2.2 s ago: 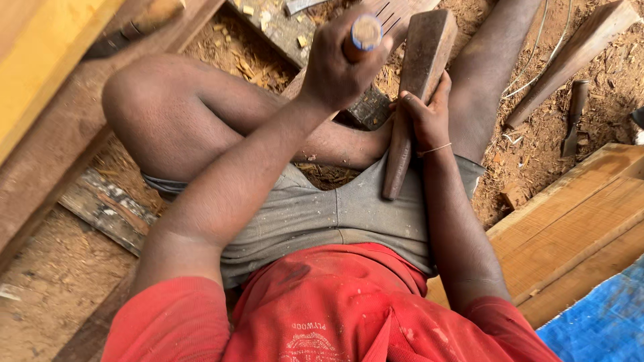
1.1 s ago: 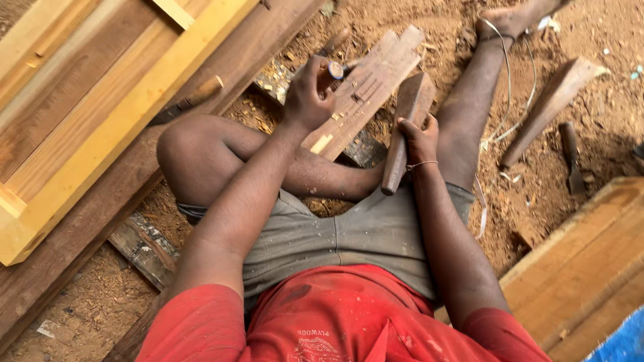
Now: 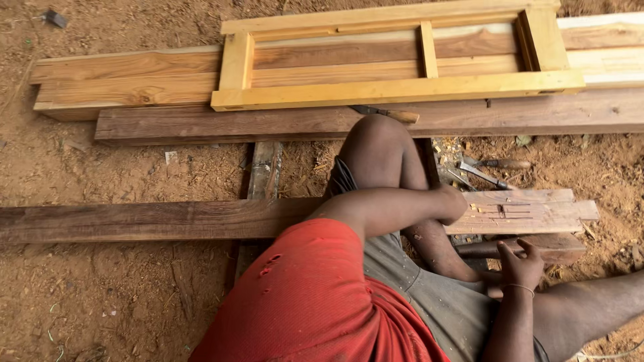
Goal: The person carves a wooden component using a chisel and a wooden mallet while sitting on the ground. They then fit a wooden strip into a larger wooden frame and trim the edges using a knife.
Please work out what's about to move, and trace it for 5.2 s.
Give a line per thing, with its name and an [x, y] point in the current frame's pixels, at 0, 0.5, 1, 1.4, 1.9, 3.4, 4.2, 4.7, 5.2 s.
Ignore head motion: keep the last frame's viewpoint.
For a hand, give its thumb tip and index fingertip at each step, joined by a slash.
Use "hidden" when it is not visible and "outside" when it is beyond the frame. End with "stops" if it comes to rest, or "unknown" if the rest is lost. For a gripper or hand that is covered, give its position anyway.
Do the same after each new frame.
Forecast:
short light wooden strip: [485, 191] [546, 170] [442, 186] [366, 112] [308, 56] [319, 41] [325, 37] stops
knife with wooden handle: [384, 114] [384, 114] [384, 114] [384, 114] [384, 114] [379, 97] [478, 150] [459, 156] [456, 155]
yellow wooden frame: [392, 55] [392, 55] [392, 55] [392, 55] [392, 55] [392, 55] [363, 36] [398, 48] [430, 48]
left hand: [442, 226]/[446, 213] [537, 177]/[538, 168] [451, 158]/[448, 148] [372, 112]/[373, 103] [310, 50]/[302, 46] [317, 61]/[317, 33] [349, 93]/[334, 67] [379, 108]/[365, 84] [385, 61]/[372, 41]
right hand: [499, 242]/[519, 240] [494, 238]/[512, 237] [430, 223]/[436, 212] [391, 164]/[394, 150] [396, 159]/[399, 147] [406, 101]/[409, 96] [471, 171]/[466, 174] [458, 171]/[462, 183] [455, 172]/[460, 177]

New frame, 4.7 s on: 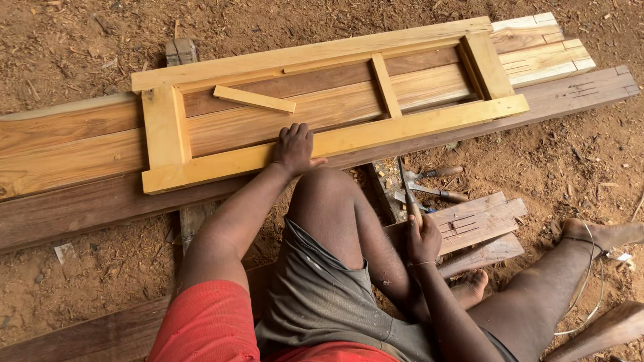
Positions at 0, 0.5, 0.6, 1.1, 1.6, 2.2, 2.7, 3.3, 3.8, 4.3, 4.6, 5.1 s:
short light wooden strip: [255, 100] [255, 100] [261, 98] [286, 100] [311, 98] [307, 99] [309, 102] [311, 94] [309, 92] [311, 97] [315, 108] [315, 108]
knife with wooden handle: [410, 198] [406, 197] [406, 202] [404, 201] [402, 202] [401, 198] [401, 200] [454, 179] [381, 110] [342, 107] [347, 121] [351, 116]
yellow wooden frame: [332, 98] [362, 95] stops
left hand: [324, 163]/[306, 139] [322, 115]/[305, 95] [297, 109]/[278, 90] [308, 110]/[296, 101] [323, 119]/[319, 105] [319, 115]/[304, 91] [316, 114]/[308, 96] [321, 127]/[315, 96] [319, 131]/[313, 97] [314, 133]/[312, 98] [300, 103]/[293, 72] [298, 101]/[292, 73]
right hand: [412, 216]/[417, 226] [409, 218]/[414, 219] [408, 219]/[414, 222] [409, 219]/[411, 223] [408, 220]/[410, 222] [407, 217]/[410, 218] [407, 218]/[410, 217] [425, 198]/[420, 191] [364, 92]/[361, 84] [324, 88]/[328, 80] [330, 101]/[340, 95] [331, 100]/[341, 98]

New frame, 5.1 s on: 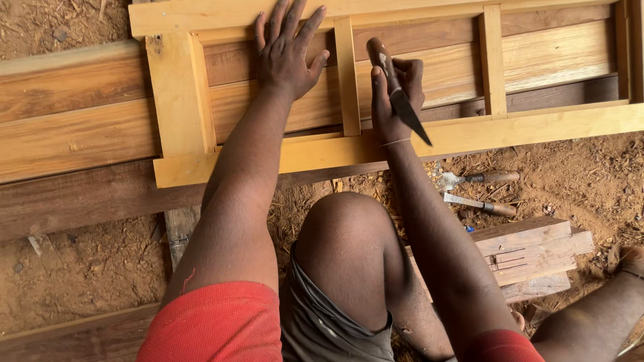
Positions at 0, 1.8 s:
knife with wooden handle: [396, 90] [382, 100]
left hand: [323, 50]/[321, 3] [321, 53]/[306, 35]
right hand: [373, 68]/[388, 65] [341, 98]/[358, 91]

